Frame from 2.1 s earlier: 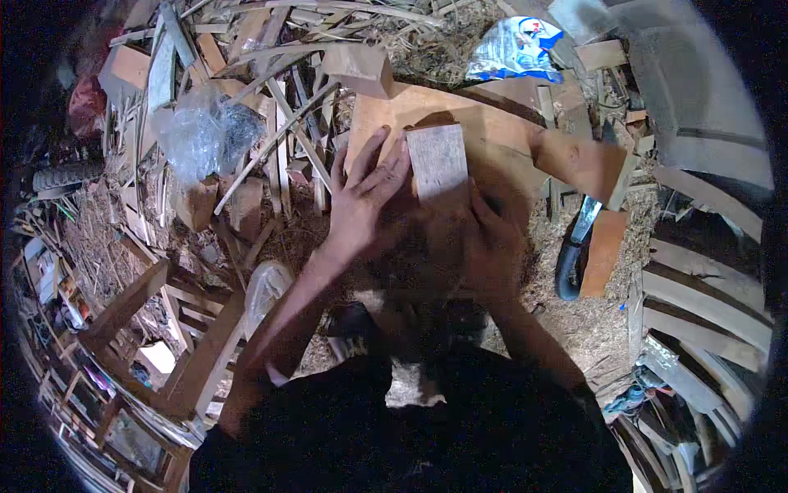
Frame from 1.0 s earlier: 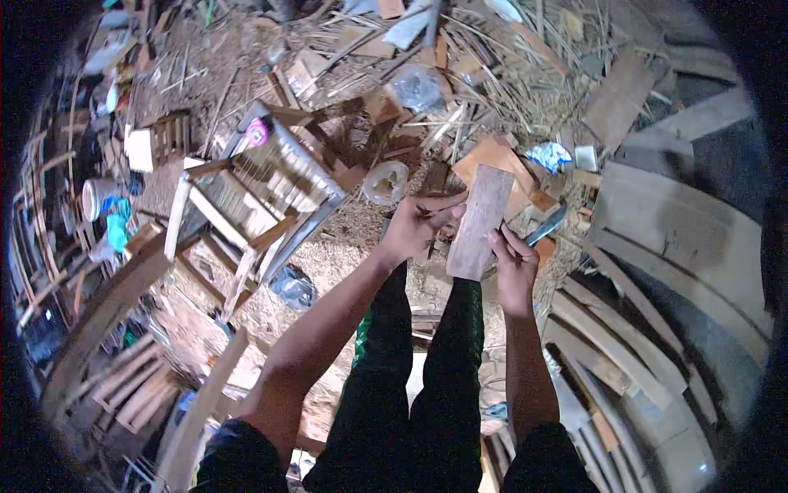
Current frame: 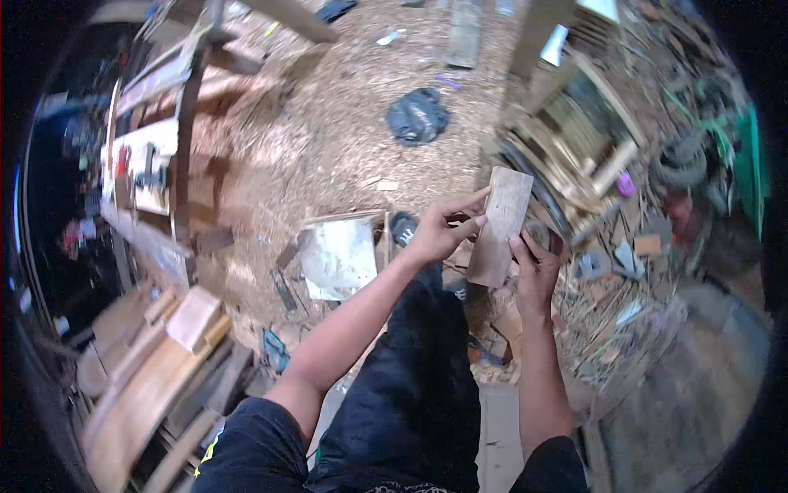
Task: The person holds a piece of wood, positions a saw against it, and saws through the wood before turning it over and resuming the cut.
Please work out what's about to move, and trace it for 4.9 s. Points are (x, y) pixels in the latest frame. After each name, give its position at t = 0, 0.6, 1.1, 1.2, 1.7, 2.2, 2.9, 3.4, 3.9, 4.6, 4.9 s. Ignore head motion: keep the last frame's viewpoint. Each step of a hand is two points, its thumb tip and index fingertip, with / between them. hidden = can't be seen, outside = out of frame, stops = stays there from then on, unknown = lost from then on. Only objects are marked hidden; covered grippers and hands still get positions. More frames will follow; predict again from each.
grey-brown rectangular wood piece: (500, 228) (301, 171) (266, 147) (259, 139) (209, 178) (166, 205) (152, 211) (153, 211) (154, 219) (160, 213) (157, 206)
hand saw with dark handle: (150, 173) (150, 173) (150, 173) (150, 173) (150, 173) (150, 173) (150, 173) (161, 171) (160, 171) (148, 149) (149, 145)
small tan striped wood block: hidden (160, 197) (160, 197) (160, 197) (160, 197) (160, 197) (160, 197) (160, 197) (160, 197) (163, 181) (151, 167)
left hand: (484, 219)/(489, 186) (284, 179)/(279, 162) (256, 152)/(249, 150) (251, 145)/(245, 145) (207, 188)/(208, 190) (163, 213)/(167, 214) (150, 217)/(153, 220) (150, 218)/(154, 219) (151, 226)/(155, 227) (158, 222)/(161, 222) (155, 213)/(158, 214)
right hand: (513, 237)/(519, 223) (310, 166)/(316, 154) (270, 133)/(273, 128) (260, 126)/(265, 122) (204, 170)/(208, 166) (162, 197)/(165, 194) (144, 197)/(146, 196) (166, 193)/(155, 185) (159, 191)/(152, 179) (159, 188)/(152, 178) (146, 170)/(134, 157)

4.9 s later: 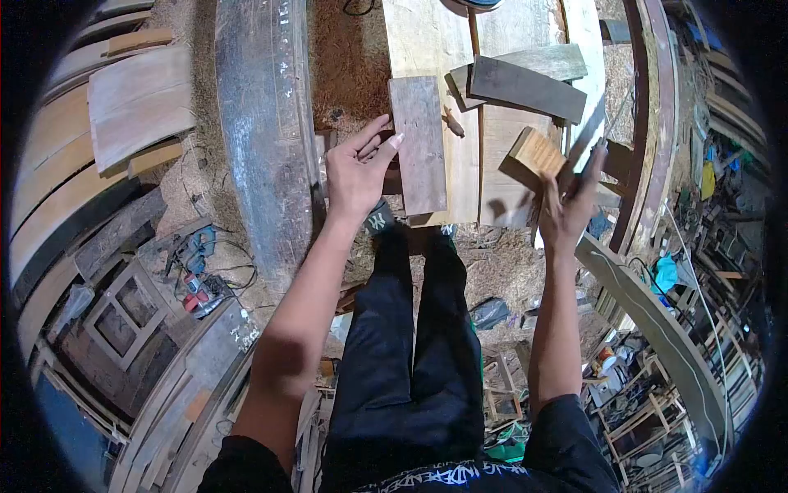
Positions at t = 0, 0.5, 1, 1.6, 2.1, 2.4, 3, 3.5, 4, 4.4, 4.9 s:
grey-brown rectangular wood piece: (419, 145) (435, 150) stops
hand saw with dark handle: (591, 170) (459, 170) (455, 173) (453, 184) (458, 182) (457, 180) (455, 183) (452, 191) (456, 178) stops
left hand: (398, 138)/(385, 116) (418, 142)/(402, 118) (421, 139)/(404, 110) (422, 138)/(412, 90) (424, 141)/(422, 88) (431, 173)/(423, 95) (424, 177)/(422, 93) (416, 174)/(419, 97) (416, 170)/(420, 95) (424, 192)/(419, 137) (436, 199)/(416, 145)
right hand: (544, 164)/(602, 143) (458, 260)/(474, 227) (457, 252)/(473, 222) (458, 261)/(468, 233) (462, 253)/(478, 224) (463, 254)/(477, 223) (462, 253)/(474, 224) (457, 262)/(470, 233) (463, 256)/(476, 225) (474, 263)/(486, 226) (474, 263)/(483, 224)

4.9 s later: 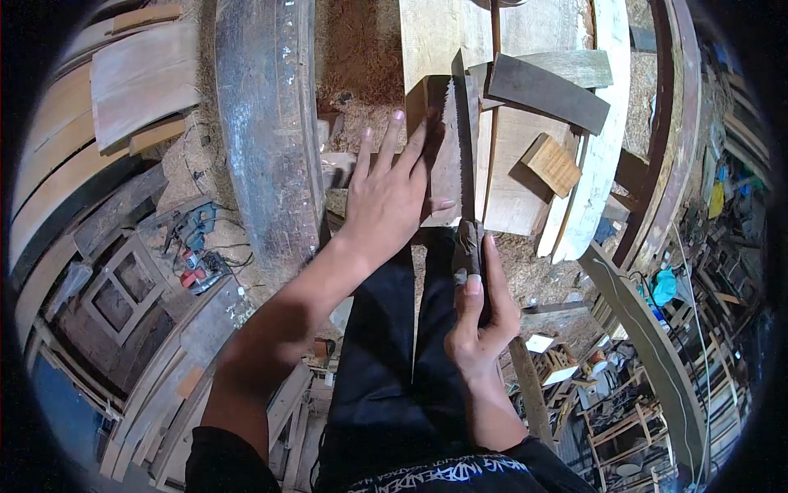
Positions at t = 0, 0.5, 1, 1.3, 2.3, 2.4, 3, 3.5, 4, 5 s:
grey-brown rectangular wood piece: (449, 148) (449, 149) (449, 150) (451, 150) (456, 149) (457, 149) (455, 150) (454, 164) (455, 154) (458, 216)
hand saw with dark handle: (467, 179) (471, 178) (466, 149) (467, 135) (506, 98) (514, 111) (464, 224) (482, 202) (480, 197) (446, 280)
right hand: (473, 276)/(487, 237) (475, 274)/(490, 238) (472, 241)/(487, 205) (474, 229)/(488, 192) (516, 188)/(528, 152) (534, 205)/(537, 165) (462, 300)/(473, 272) (469, 287)/(477, 259) (456, 284)/(488, 258) (435, 316)/(454, 302)

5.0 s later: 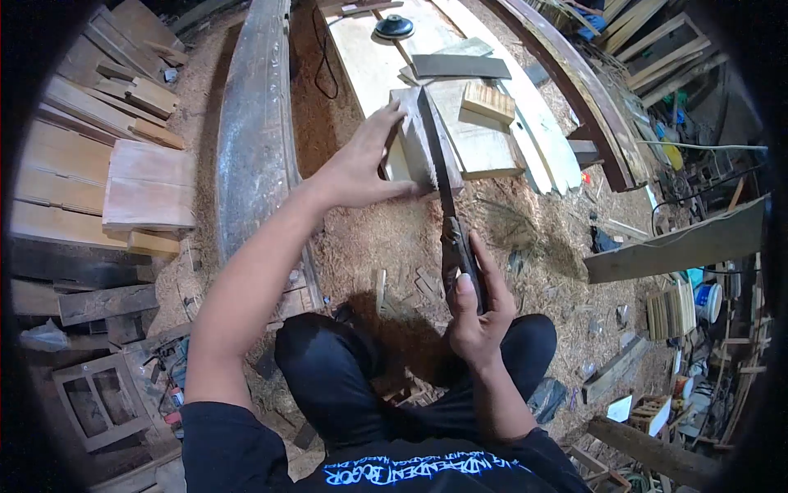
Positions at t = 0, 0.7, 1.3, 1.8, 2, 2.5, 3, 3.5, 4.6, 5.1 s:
left hand: (415, 188)/(401, 105) (420, 188)/(401, 107) (419, 186)/(401, 106) (413, 184)/(401, 105) (413, 185)/(401, 106) (423, 189)/(403, 105) (417, 185)/(416, 112) (424, 191)/(410, 112) stops
right hand: (464, 276)/(475, 234) (466, 275)/(479, 229) (481, 269)/(484, 226) (477, 264)/(480, 222) (475, 263)/(481, 222) (465, 266)/(476, 220) (468, 268)/(479, 223) (464, 253)/(475, 209) (467, 247)/(474, 203) (470, 267)/(475, 226)

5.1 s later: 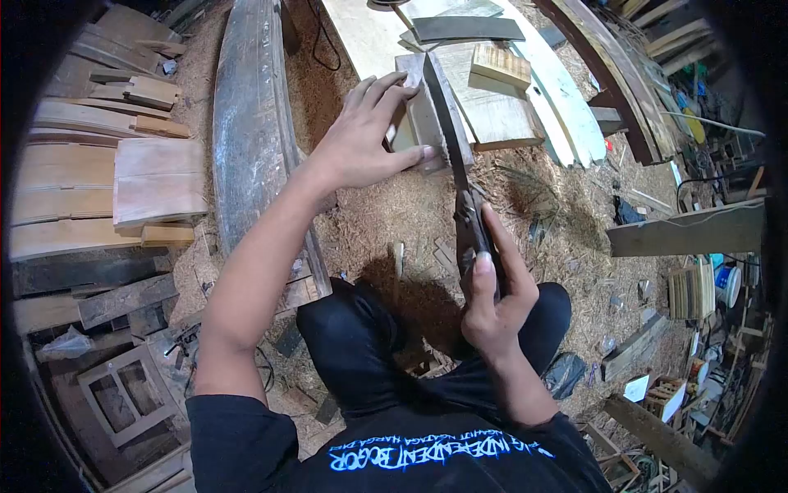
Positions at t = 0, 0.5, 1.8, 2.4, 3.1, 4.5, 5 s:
hand saw with dark handle: (458, 169) (456, 171) (456, 173) (456, 178) (458, 193) (458, 177) (455, 178)
right hand: (483, 255)/(488, 209) (481, 258)/(489, 209) (482, 257)/(486, 210) (482, 257)/(489, 209) (482, 279)/(489, 230) (481, 261)/(490, 211) (478, 261)/(491, 209)

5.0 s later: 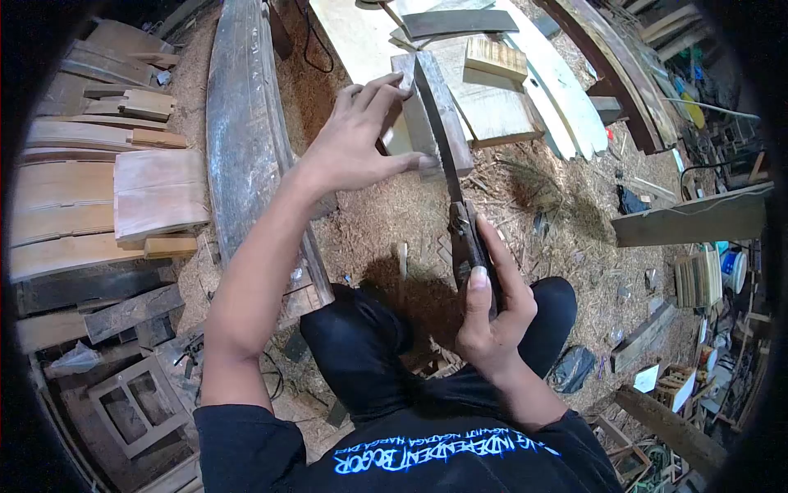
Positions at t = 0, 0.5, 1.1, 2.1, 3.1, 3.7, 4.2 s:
hand saw with dark handle: (452, 180) (475, 182) (458, 198) (486, 216) (460, 218) (463, 220) (477, 174)
left hand: (423, 162)/(396, 85) (415, 159)/(404, 88) (418, 134)/(414, 81) (408, 174)/(429, 89) (419, 155)/(416, 84) (423, 157)/(410, 74) (418, 135)/(391, 64)
right hand: (480, 265)/(492, 211) (496, 274)/(511, 225) (474, 293)/(487, 248) (505, 306)/(517, 262) (485, 305)/(496, 258) (495, 304)/(503, 255) (507, 257)/(516, 215)

